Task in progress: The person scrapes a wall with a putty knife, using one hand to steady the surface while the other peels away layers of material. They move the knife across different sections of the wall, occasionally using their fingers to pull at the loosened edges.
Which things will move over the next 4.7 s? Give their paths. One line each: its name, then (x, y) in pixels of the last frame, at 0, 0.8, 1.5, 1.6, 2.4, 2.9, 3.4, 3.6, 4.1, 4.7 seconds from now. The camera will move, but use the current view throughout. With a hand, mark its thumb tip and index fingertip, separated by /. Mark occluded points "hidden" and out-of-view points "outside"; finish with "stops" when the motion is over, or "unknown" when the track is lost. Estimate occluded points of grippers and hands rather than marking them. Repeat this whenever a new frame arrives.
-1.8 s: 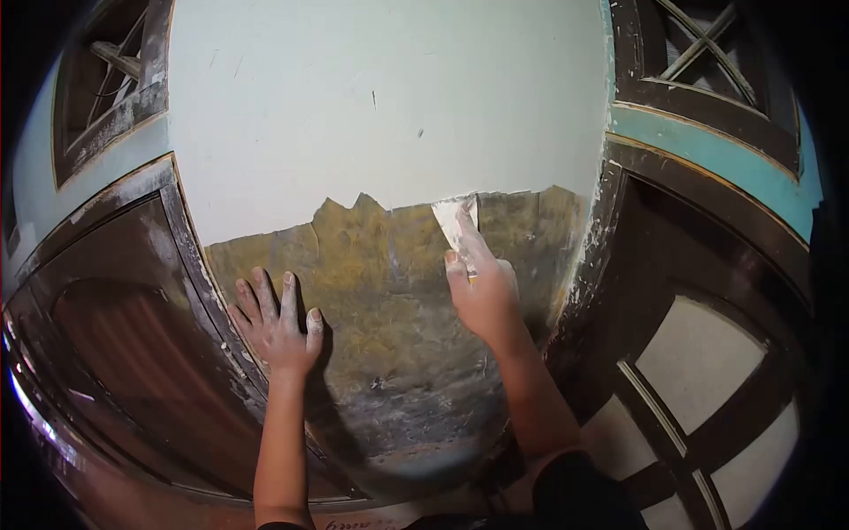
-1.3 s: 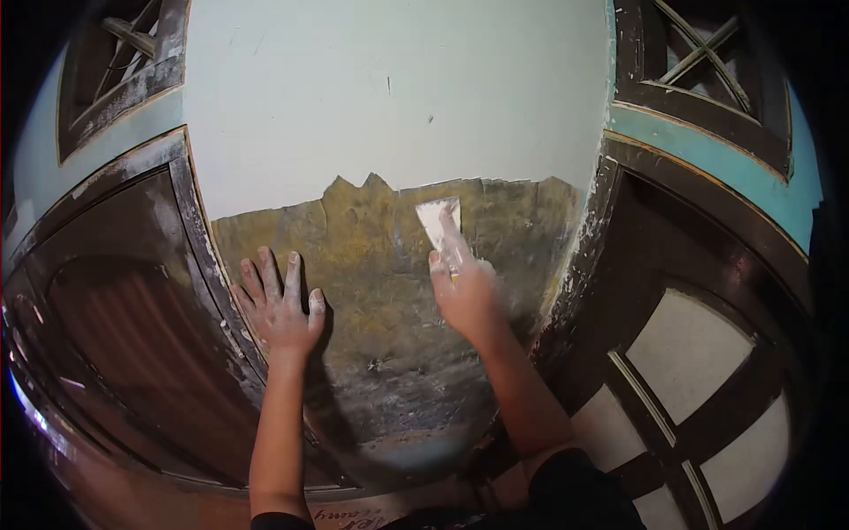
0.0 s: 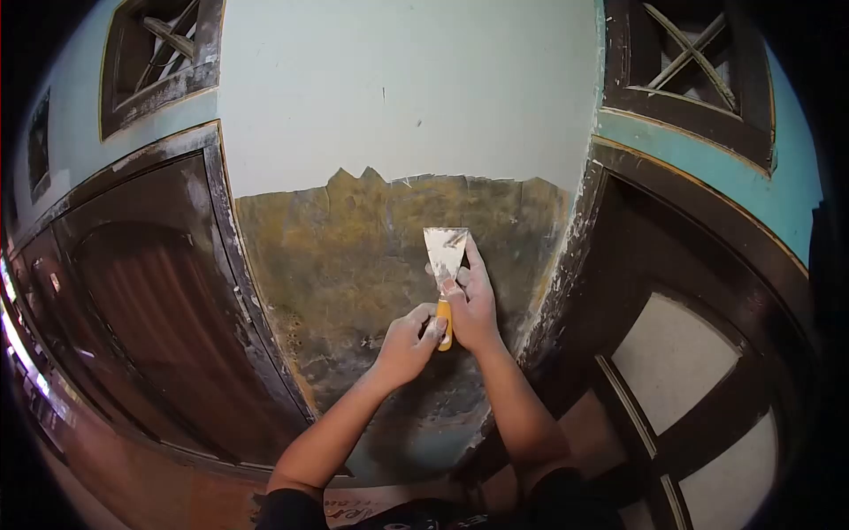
putty knife with yellow handle: (446, 278) (379, 198) (507, 190) (517, 191) (316, 252) (271, 249) (261, 254) (253, 240) (258, 258) (244, 219)
left hand: (439, 320)/(440, 317) (357, 213)/(338, 212) (493, 197)/(468, 193) (503, 198)/(478, 193) (313, 273)/(319, 285) (271, 272)/(280, 285) (261, 270)/(273, 289) (250, 258)/(263, 277) (256, 274)/(268, 294) (243, 236)/(253, 257)
right hand: (445, 281)/(459, 239) (506, 242)/(519, 213) (521, 252)/(533, 227) (522, 252)/(536, 227) (451, 135)/(449, 94) (314, 99)/(309, 57) (313, 103)/(307, 63) stops

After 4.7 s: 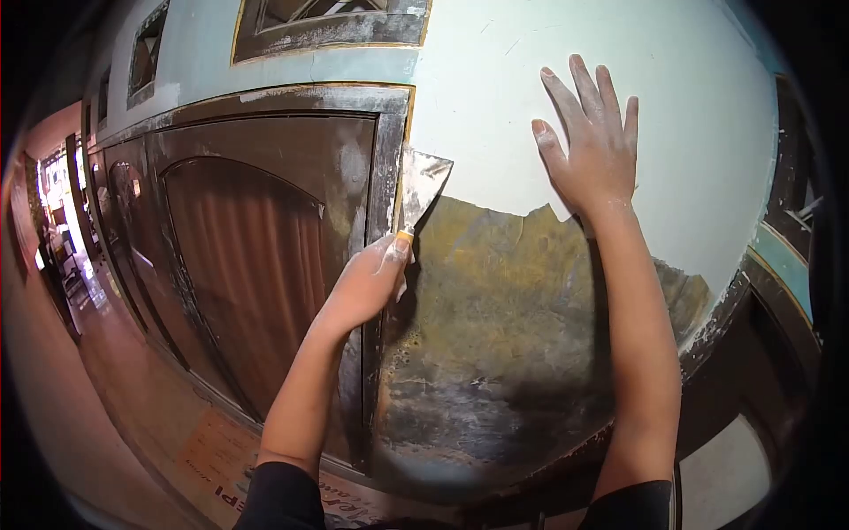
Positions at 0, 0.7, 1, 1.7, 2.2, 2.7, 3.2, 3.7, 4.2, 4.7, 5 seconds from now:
putty knife with yellow handle: (411, 216) (416, 166) (417, 161) (422, 141) (427, 221) (472, 97) (413, 291) (431, 345) (437, 352) (464, 293) (473, 280)
left hand: (407, 237)/(406, 264) (412, 187)/(411, 219) (411, 178)/(410, 211) (417, 162)/(417, 193) (421, 243)/(420, 270) (467, 113)/(455, 156) (409, 310)/(410, 327) (430, 359)/(435, 374) (439, 368)/(440, 380) (462, 316)/(461, 333) (471, 303)/(469, 323)
right hand: (542, 120)/(549, 74) (540, 127)/(548, 77) (537, 126)/(546, 79) (537, 128)/(547, 81) (538, 127)/(547, 80) (552, 128)/(553, 84) (601, 181)/(599, 134) (578, 256)/(591, 210) (584, 354)/(604, 327) (574, 343)/(591, 312) (554, 319)/(572, 288)

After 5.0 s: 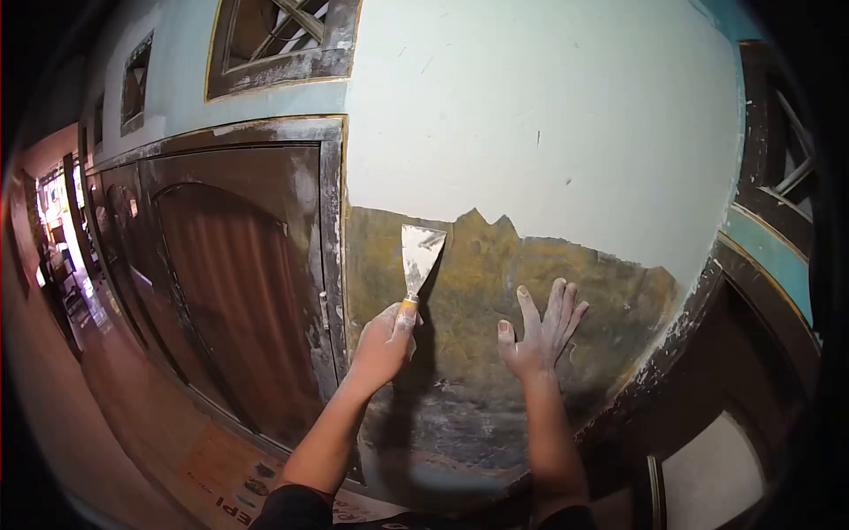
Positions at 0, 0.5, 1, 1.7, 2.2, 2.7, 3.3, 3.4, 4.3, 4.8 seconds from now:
putty knife with yellow handle: (414, 285) (413, 279) (420, 276) (431, 275) (493, 295) (563, 330) (635, 233) (629, 221) (534, 183) (491, 58)
left hand: (410, 306)/(414, 326) (411, 299)/(412, 321) (417, 295)/(419, 316) (432, 294)/(433, 316) (489, 321)/(489, 330) (548, 359)/(552, 335) (436, 189)/(453, 136) (440, 163)/(453, 107) (406, 59)/(399, 17) (388, 57)/(376, 18)
right hand: (503, 320)/(520, 289) (501, 317)/(517, 286) (502, 314)/(517, 284) (504, 317)/(516, 285) (511, 355)/(519, 324) (562, 373)/(565, 340) (639, 281)/(650, 251) (628, 268)/(641, 238) (531, 233)/(536, 197) (501, 100)/(506, 77)

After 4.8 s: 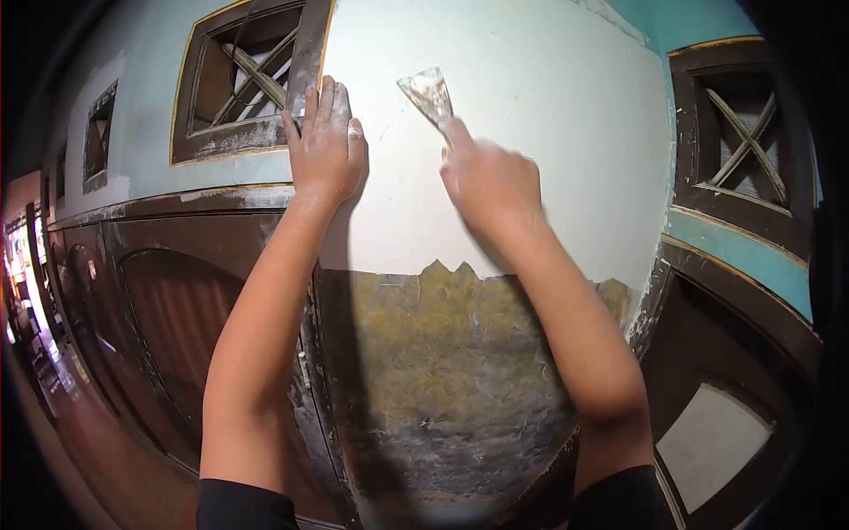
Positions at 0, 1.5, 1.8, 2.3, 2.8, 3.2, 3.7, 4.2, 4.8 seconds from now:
putty knife with yellow handle: (443, 122) (383, 65) (381, 18) (422, 13) (457, 23) (507, 243) (484, 359) (480, 350) (448, 318)
left hand: (348, 124)/(336, 85) (334, 142)/(317, 104) (333, 144)/(318, 107) (334, 147)/(320, 108) (357, 153)/(351, 107) (402, 238)/(396, 187) (409, 325)/(401, 280) (396, 241)/(400, 193) (378, 256)/(374, 215)
right hand: (454, 160)/(457, 137) (389, 97)/(393, 73) (386, 50)/(395, 27) (420, 28)/(430, 10) (458, 47)/(468, 28) (506, 279)/(514, 253) (476, 391)/(488, 369) (487, 384)/(489, 355) (457, 350)/(455, 318)

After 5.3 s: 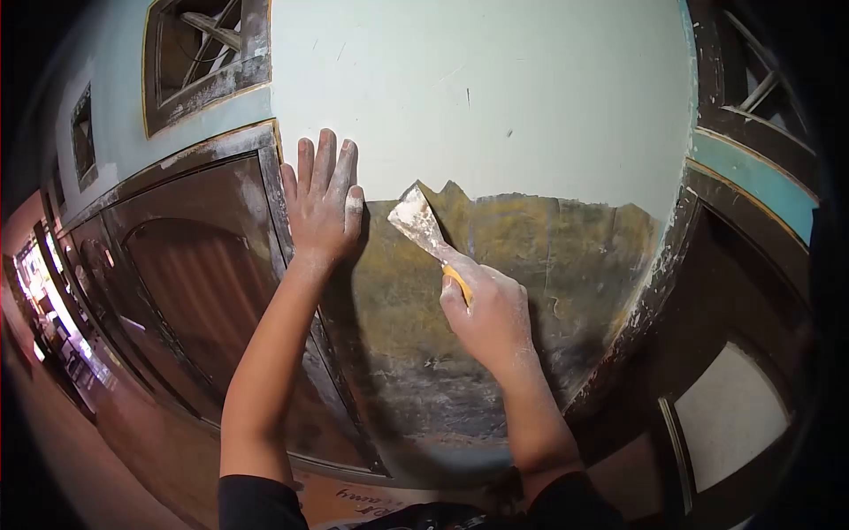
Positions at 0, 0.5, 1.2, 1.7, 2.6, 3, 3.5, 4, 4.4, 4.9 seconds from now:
putty knife with yellow handle: (435, 245) (449, 255) (465, 268) (434, 243) (432, 243) (439, 243) (441, 240) (428, 233) (460, 297) (454, 269)
left hand: (353, 186)/(345, 143) (352, 188)/(345, 143) (370, 145)/(364, 100) (361, 149)/(363, 104) stops
right hand: (451, 280)/(446, 246) (465, 290)/(460, 254) (481, 304)/(477, 268) (454, 278)/(448, 246) (450, 278)/(445, 242) (457, 281)/(452, 245) (462, 276)/(455, 238) (454, 272)/(444, 235) (471, 325)/(470, 297) (473, 306)/(470, 270)

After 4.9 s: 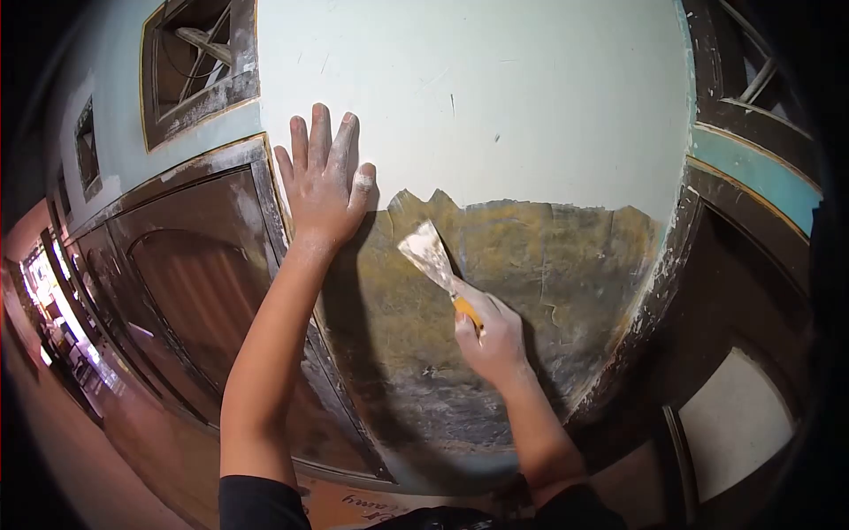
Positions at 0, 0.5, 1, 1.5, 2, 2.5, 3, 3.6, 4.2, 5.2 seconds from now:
putty knife with yellow handle: (444, 278) (424, 251) (422, 250) (484, 257) (486, 274) (480, 262) (471, 291) (516, 324) (569, 268) (597, 270)
left hand: (367, 164)/(346, 118) (365, 164)/(346, 118) (363, 167)/(349, 118) (390, 185)/(348, 123) (406, 220)/(355, 136) unknown
right hand: (464, 315)/(461, 279) (448, 291)/(437, 252) (445, 288)/(439, 251) (496, 293)/(496, 259) (489, 309)/(494, 276) (475, 301)/(470, 275) (462, 325)/(451, 308) (508, 354)/(496, 341) (565, 305)/(549, 286) (595, 304)/(582, 285)

